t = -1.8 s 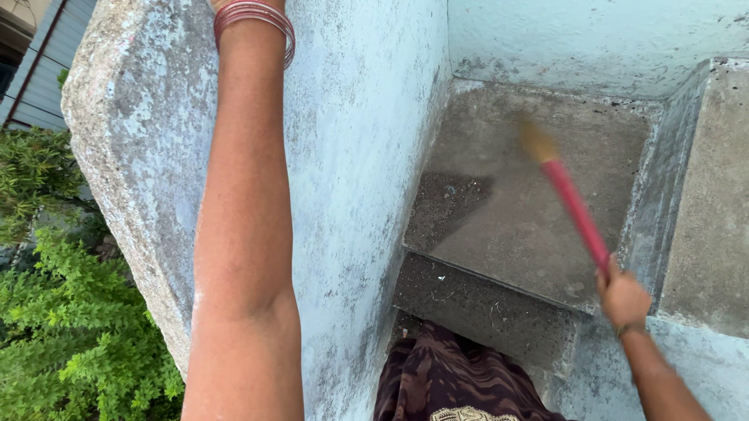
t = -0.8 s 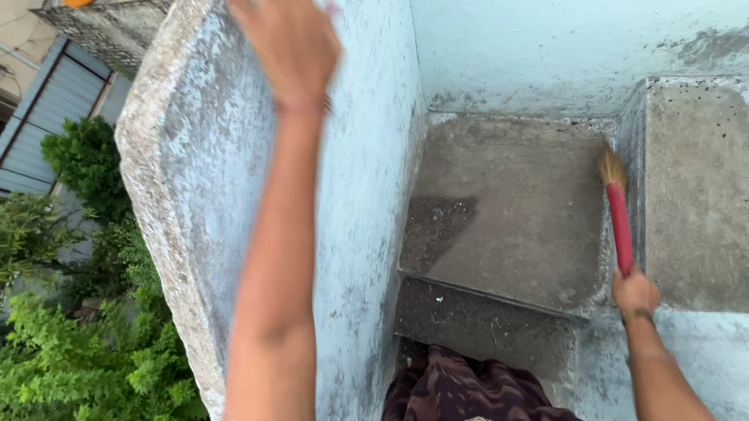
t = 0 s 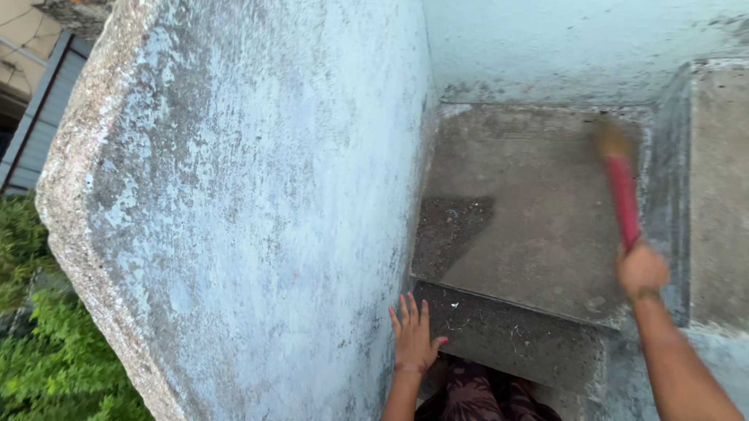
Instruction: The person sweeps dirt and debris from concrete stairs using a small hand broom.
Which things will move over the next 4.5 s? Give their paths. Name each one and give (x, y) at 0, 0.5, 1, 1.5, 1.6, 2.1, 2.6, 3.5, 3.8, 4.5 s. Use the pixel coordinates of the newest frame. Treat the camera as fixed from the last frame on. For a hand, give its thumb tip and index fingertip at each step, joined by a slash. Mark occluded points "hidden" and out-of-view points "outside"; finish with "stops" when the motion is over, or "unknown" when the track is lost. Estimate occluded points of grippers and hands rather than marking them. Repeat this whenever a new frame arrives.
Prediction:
small hand broom with red handle: (623, 194) (493, 160) (538, 205) (469, 270) (477, 297) (488, 221) (494, 336) (528, 289) (547, 260) (562, 259)
left hand: (446, 339)/(420, 299) (443, 343)/(417, 309) (445, 346)/(419, 311) (441, 364)/(414, 328) (438, 369)/(410, 334) (431, 375)/(401, 341) (431, 379)/(400, 345) (433, 373)/(404, 339) (439, 368)/(412, 332) (436, 367)/(409, 331)
right hand: (616, 240)/(638, 238) (529, 198)/(532, 198) (564, 260)/(569, 245) (524, 306)/(513, 287) (543, 332)/(527, 309) (536, 267)/(530, 248) (573, 356)/(555, 333) (599, 346)/(596, 317) (574, 312)/(584, 305) (579, 313)/(593, 308)

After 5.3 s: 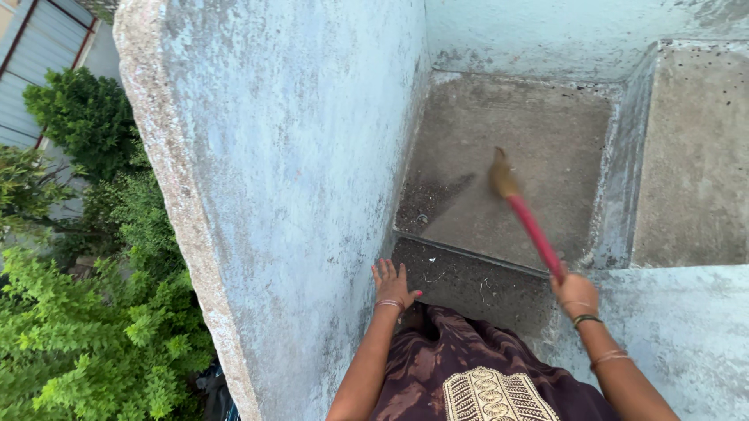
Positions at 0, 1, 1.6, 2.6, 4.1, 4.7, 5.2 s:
small hand broom with red handle: (528, 222) (530, 224) (487, 189) (500, 111) (538, 110) (476, 192) (522, 182)
left hand: (420, 294)/(400, 263) (430, 289)/(408, 259) (430, 279)/(408, 254) (434, 275)/(410, 256) (421, 282)/(396, 264) (425, 288)/(400, 267) (426, 290)/(399, 268)
right hand: (547, 274)/(557, 260) (564, 293)/(575, 276) (532, 232)/(532, 217) (531, 156)/(541, 144) (584, 145)/(595, 141) (522, 232)/(518, 213) (544, 226)/(551, 225)

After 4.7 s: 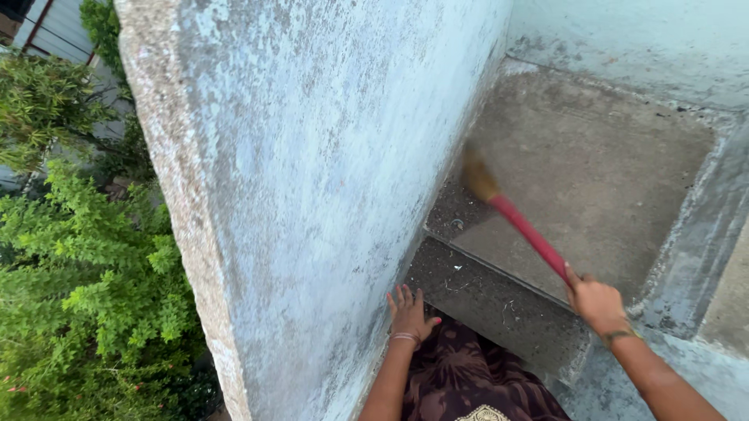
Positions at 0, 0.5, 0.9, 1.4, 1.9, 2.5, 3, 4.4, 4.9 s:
small hand broom with red handle: (522, 227) (581, 228) (542, 257) (540, 271) (651, 227) (548, 237) (472, 252) (556, 245) (582, 264)
left hand: (441, 320)/(417, 289) (442, 324)/(416, 291) (441, 326)/(416, 294) (438, 327)/(416, 292) (431, 321)/(410, 287) (432, 321)/(412, 286) (432, 323)/(411, 288) (433, 327)/(418, 287) (378, 310)/(382, 286)
right hand: (567, 286)/(567, 262) (595, 286)/(603, 286) (584, 340)/(595, 315) (577, 341)/(586, 317) (631, 262)/(639, 266) (603, 306)/(599, 281) (520, 306)/(514, 286) (587, 313)/(594, 291) (622, 344)/(641, 329)

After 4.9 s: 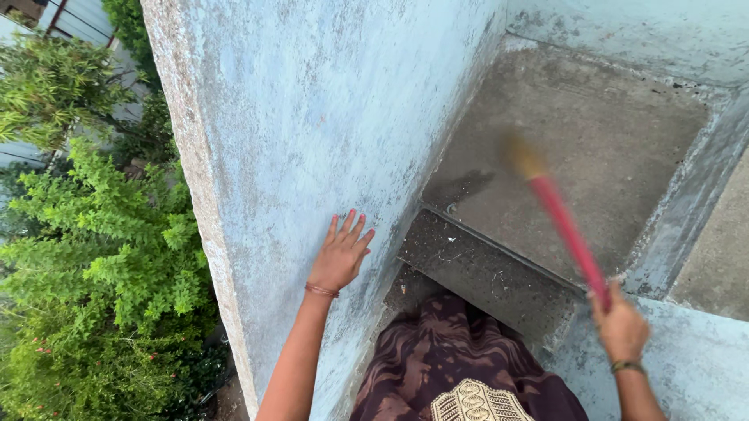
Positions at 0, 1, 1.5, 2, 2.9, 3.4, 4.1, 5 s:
small hand broom with red handle: (559, 220) (656, 142) (521, 97) (530, 72) (598, 160) (512, 228) (487, 268) (501, 309)
left hand: (368, 251)/(372, 230) (359, 232)/(348, 212) (363, 234)/(347, 216) (367, 235)/(350, 216) (364, 235)/(348, 219) (359, 241)/(343, 221) (353, 260)/(352, 243) (371, 315)/(367, 277)
right hand: (592, 290)/(610, 277) (628, 193)/(646, 199) (549, 144)/(558, 133) (557, 100)/(564, 99) (589, 210)/(606, 214) (556, 309)/(569, 287) (488, 335)/(506, 319) (497, 387)/(516, 370)

